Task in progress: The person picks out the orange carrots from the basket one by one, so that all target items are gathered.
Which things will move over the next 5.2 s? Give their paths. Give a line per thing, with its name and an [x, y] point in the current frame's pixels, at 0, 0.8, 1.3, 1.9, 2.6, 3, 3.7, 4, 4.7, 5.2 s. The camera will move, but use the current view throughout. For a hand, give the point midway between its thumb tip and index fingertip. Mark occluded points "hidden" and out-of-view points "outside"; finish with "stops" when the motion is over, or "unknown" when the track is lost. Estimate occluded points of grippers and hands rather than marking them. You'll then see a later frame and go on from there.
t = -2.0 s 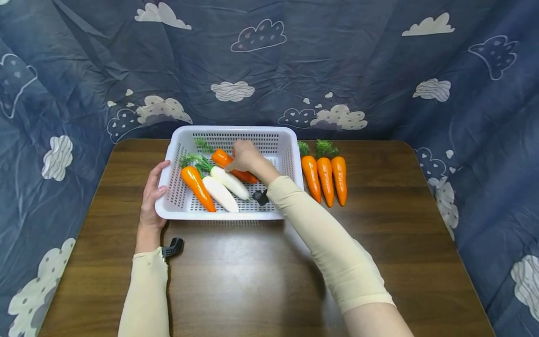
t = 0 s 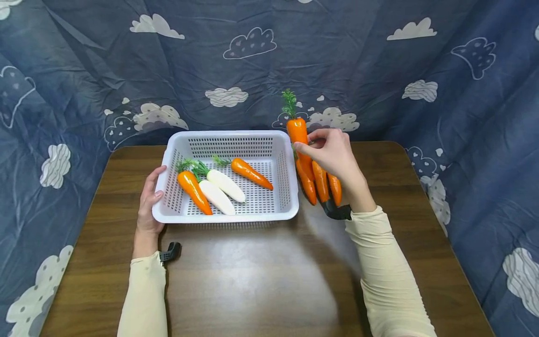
orange toy carrot: [301, 143] [348, 162] [356, 169] [353, 176] [346, 175] stops
right hand: [308, 145] [355, 158] [363, 165] [360, 173] [357, 171] [359, 175] [354, 149] [343, 140] [298, 135] [270, 141]

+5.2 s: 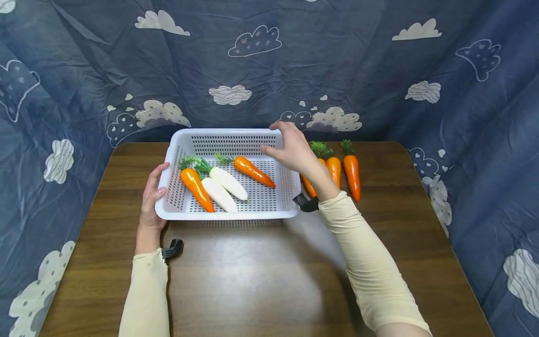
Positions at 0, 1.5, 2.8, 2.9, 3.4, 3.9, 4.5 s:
right hand: [274, 140] [230, 158] [205, 173] [204, 173] [205, 176] [203, 178] [202, 182]

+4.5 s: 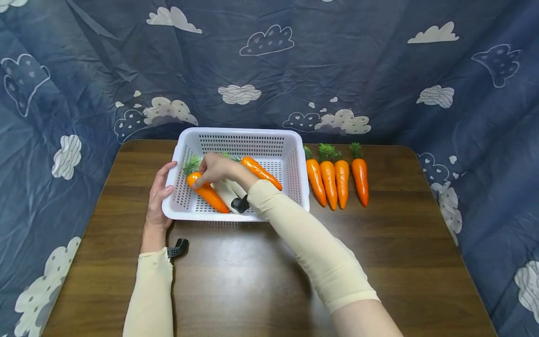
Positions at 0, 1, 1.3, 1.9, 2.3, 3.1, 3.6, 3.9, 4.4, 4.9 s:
orange toy carrot: [207, 192] [249, 155] [266, 151] [319, 142] [343, 146] [375, 167] [382, 175] [380, 181] [379, 182] [376, 184]
right hand: [209, 182] [254, 142] [272, 135] [328, 125] [351, 126] [380, 149] [387, 158] [386, 163] [384, 164] [379, 168]

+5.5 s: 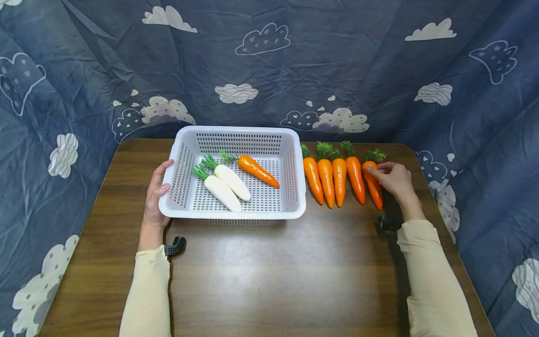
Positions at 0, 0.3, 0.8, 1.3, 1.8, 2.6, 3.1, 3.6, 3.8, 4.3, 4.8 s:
right hand: [377, 168] [381, 167] [380, 173] [381, 166] [369, 147] [299, 135] [273, 143] [260, 156] [259, 159] [257, 164] [259, 168]

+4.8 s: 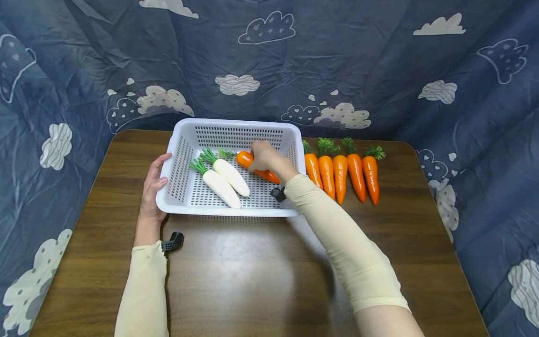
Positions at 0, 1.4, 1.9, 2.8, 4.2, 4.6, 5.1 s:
orange toy carrot: [256, 168] [289, 133] [325, 138] [366, 156] [392, 177] [389, 181] [390, 183]
right hand: [260, 164] [295, 127] [330, 128] [371, 147] [398, 169] [395, 173] [397, 176]

